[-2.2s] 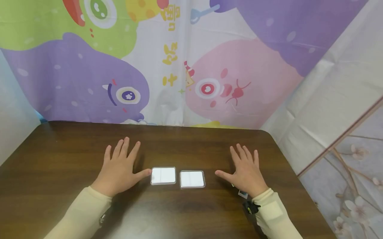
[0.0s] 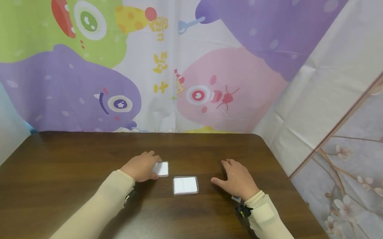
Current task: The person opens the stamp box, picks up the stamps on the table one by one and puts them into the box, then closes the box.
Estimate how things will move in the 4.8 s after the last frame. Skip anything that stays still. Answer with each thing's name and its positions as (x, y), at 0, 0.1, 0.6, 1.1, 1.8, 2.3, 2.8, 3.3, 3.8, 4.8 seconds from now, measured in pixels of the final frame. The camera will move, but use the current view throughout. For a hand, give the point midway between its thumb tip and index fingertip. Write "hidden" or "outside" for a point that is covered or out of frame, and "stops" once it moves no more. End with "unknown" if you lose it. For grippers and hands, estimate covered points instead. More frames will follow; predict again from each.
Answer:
white rectangular box base: (186, 185) (186, 185) (186, 185) (186, 185) (185, 185) (176, 191) (175, 192) (172, 195) stops
clear plastic box lid: (186, 185) (186, 185) (186, 185) (186, 185) (185, 185) (176, 191) (175, 191) (172, 194) stops
left hand: (159, 167) (159, 165) (160, 170) (162, 176) (163, 182) (163, 188) (164, 191) stops
right hand: (215, 167) (215, 168) (214, 168) (201, 171) (190, 183) (183, 189) (181, 189) (175, 190) stops

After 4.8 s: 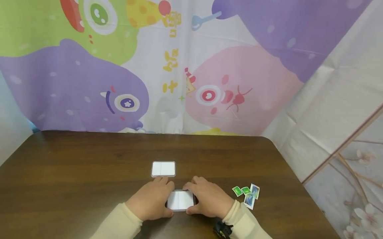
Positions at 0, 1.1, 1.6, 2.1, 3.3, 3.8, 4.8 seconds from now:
clear plastic box lid: (181, 200) (181, 199) (182, 199) (183, 197) (202, 171) (214, 161) (223, 167)
right hand: (182, 197) (184, 196) (185, 196) (187, 195) (204, 169) (217, 164) (225, 169)

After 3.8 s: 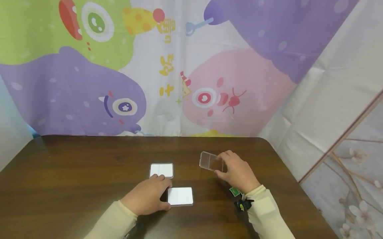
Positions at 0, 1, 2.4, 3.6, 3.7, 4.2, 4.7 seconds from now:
white rectangular box base: (180, 197) (181, 196) (181, 195) (172, 197) (169, 197) (153, 197) (139, 192)
clear plastic box lid: (211, 162) (220, 168) stops
left hand: (169, 194) (169, 195) (169, 194) (163, 195) (161, 196) (145, 194) (131, 189)
right hand: (214, 165) (222, 170) (222, 171) (218, 163) stops

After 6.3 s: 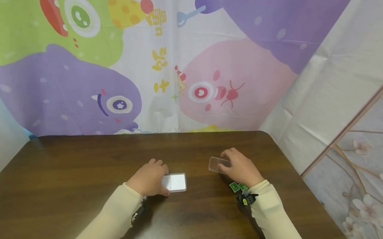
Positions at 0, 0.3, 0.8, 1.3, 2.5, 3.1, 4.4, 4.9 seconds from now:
white rectangular box base: (174, 183) (179, 190) (180, 193) stops
clear plastic box lid: (174, 182) (179, 190) (180, 192) (181, 193) (180, 193) (181, 193) (189, 173) (192, 164)
left hand: (167, 182) (172, 189) (172, 191) stops
right hand: (217, 159) (213, 162) (189, 177) (183, 190) (182, 191) (183, 191) (192, 171) (194, 163)

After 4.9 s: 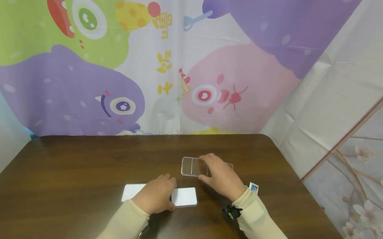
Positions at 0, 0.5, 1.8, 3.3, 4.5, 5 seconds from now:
clear plastic box lid: (194, 167) (196, 164) (201, 162) (203, 153) stops
right hand: (197, 165) (198, 165) (203, 163) (204, 152) (188, 194) (188, 194)

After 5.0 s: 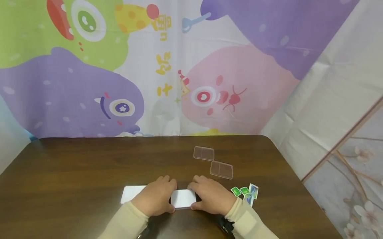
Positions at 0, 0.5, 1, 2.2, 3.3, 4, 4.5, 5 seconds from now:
white rectangular box base: (183, 199) (189, 197) (193, 191) (194, 180) stops
white rectangular box base: (133, 195) (133, 195) (133, 195) (136, 195) (168, 199) (173, 199) (176, 200) (176, 200)
left hand: (174, 197) (174, 196) (173, 196) (134, 189) (163, 196) (161, 195) (165, 193) (164, 194)
right hand: (188, 195) (192, 192) (195, 187) (198, 176) (199, 176) (202, 177) (232, 184) (232, 188)

